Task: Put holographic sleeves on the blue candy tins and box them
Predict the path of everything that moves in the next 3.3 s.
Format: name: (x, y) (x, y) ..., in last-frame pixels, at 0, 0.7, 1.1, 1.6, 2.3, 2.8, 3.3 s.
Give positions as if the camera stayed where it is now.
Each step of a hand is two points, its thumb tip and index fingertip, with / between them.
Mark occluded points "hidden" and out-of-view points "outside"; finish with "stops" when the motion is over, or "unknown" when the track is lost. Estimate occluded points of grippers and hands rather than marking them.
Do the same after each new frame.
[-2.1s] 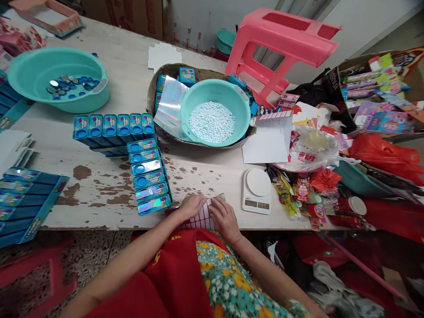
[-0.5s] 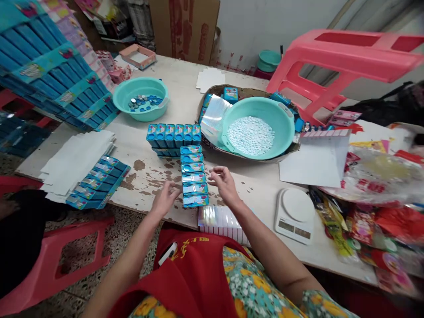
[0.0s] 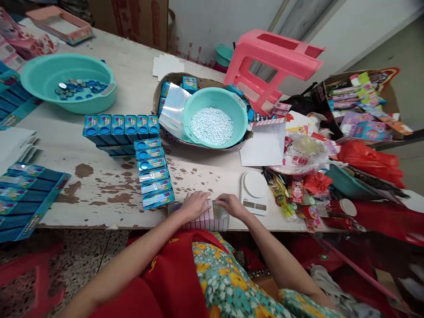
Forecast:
striped holographic sticker sheet: (205, 218) (203, 217) (208, 213) (204, 207) (204, 207) (198, 210) (210, 211)
left hand: (210, 205)/(211, 198) (213, 200)/(210, 206) (211, 197)/(209, 202) (202, 188)/(200, 197) (137, 164)/(139, 165) (157, 220)/(155, 233) (214, 197)/(212, 202)
right hand: (216, 201)/(215, 204) (217, 212)/(214, 199) (224, 213)/(221, 213) (213, 182)/(213, 183) (154, 162)/(161, 157) (219, 192)/(224, 191) (223, 203)/(222, 192)

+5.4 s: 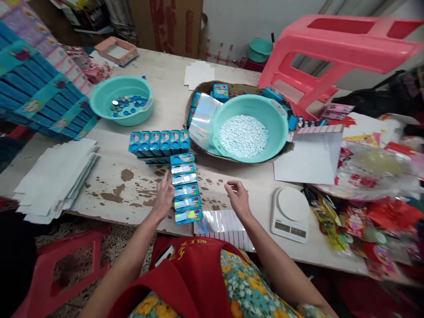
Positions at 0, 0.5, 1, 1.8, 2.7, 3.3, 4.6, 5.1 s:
tray of blue candy tins: (186, 188) (186, 188) (186, 188) (186, 188) (186, 188) (186, 188) (184, 192) (131, 209)
striped holographic sticker sheet: (222, 229) (237, 231) (237, 232) (236, 233) (235, 233) (223, 227) stops
right hand: (229, 186)/(230, 185) (252, 221)/(255, 214) (258, 230)/(253, 219) (258, 234)/(256, 221) (263, 232)/(261, 232) (263, 206)/(262, 206) unknown

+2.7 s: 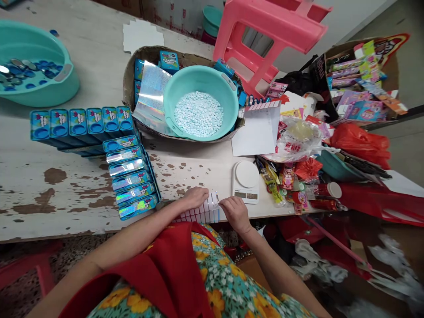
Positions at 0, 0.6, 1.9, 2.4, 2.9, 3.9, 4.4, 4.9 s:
tray of blue candy tins: (131, 176) (131, 176) (134, 183) (59, 219) outside outside stops
striped holographic sticker sheet: (201, 211) (190, 209) (190, 209) (190, 209) (190, 209) (191, 214) (196, 211) (195, 211)
left hand: (209, 194)/(206, 200) (202, 185)/(202, 192) (82, 161)/(104, 151) outside/(18, 201) outside (173, 210)/(176, 206) (175, 204)/(176, 206) (176, 201)/(177, 204)
right hand: (222, 204)/(220, 205) (214, 180)/(214, 181) unknown

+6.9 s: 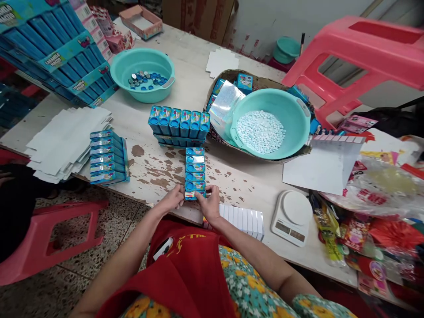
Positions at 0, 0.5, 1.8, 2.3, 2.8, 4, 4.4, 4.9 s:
left hand: (187, 196)/(186, 196) (200, 222)/(202, 223) (224, 210)/(224, 211) (186, 187)/(186, 184) unknown
right hand: (198, 193)/(204, 190) (220, 213)/(222, 212) (231, 205)/(233, 207) (197, 183)/(198, 184) (210, 183)/(211, 183) (220, 218)/(220, 220) (225, 204)/(227, 206) (198, 173)/(199, 176)

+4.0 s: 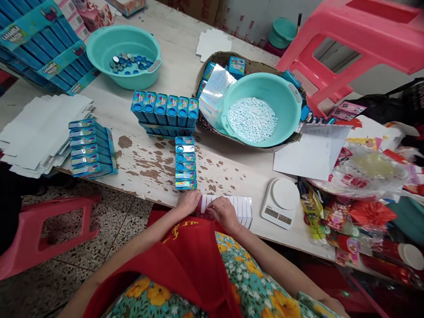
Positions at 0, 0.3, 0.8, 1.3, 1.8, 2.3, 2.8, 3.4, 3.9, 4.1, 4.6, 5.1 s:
striped holographic sticker sheet: (227, 210) (223, 207) (223, 207) (223, 207) (220, 209) (224, 209) (222, 207) (221, 205) (221, 205) (221, 205) (221, 205) (217, 219)
left hand: (201, 193)/(200, 199) (205, 198)/(207, 199) (174, 166)/(174, 165) (174, 171)/(171, 173) (197, 197)/(198, 199) (196, 195)/(195, 202) (195, 194)/(196, 200) (185, 177)/(183, 184) (175, 156)/(173, 154) (176, 157)/(175, 157) (163, 163)/(162, 160) (230, 217)/(229, 209)
right hand: (209, 206)/(209, 208) (212, 192)/(215, 194) (186, 162)/(188, 165) (201, 166)/(203, 165) (205, 197)/(203, 199) (200, 202)/(197, 193) (206, 202)/(205, 204) (193, 170)/(194, 172) (186, 154)/(187, 156) (188, 153)/(194, 152) (233, 176)/(242, 172) (240, 220)/(242, 207)

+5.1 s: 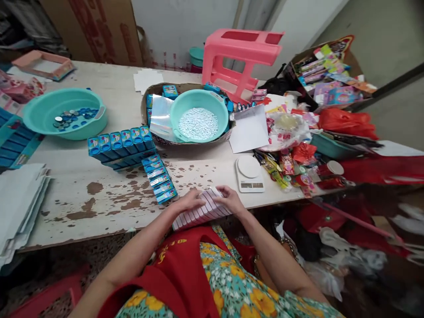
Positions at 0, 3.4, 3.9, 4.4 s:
full holographic sticker sheet: (161, 117) (159, 108) (161, 113) (143, 87)
left hand: (207, 201)/(207, 197) (159, 106)/(154, 105) (150, 95)/(149, 99) (92, 38)/(93, 50)

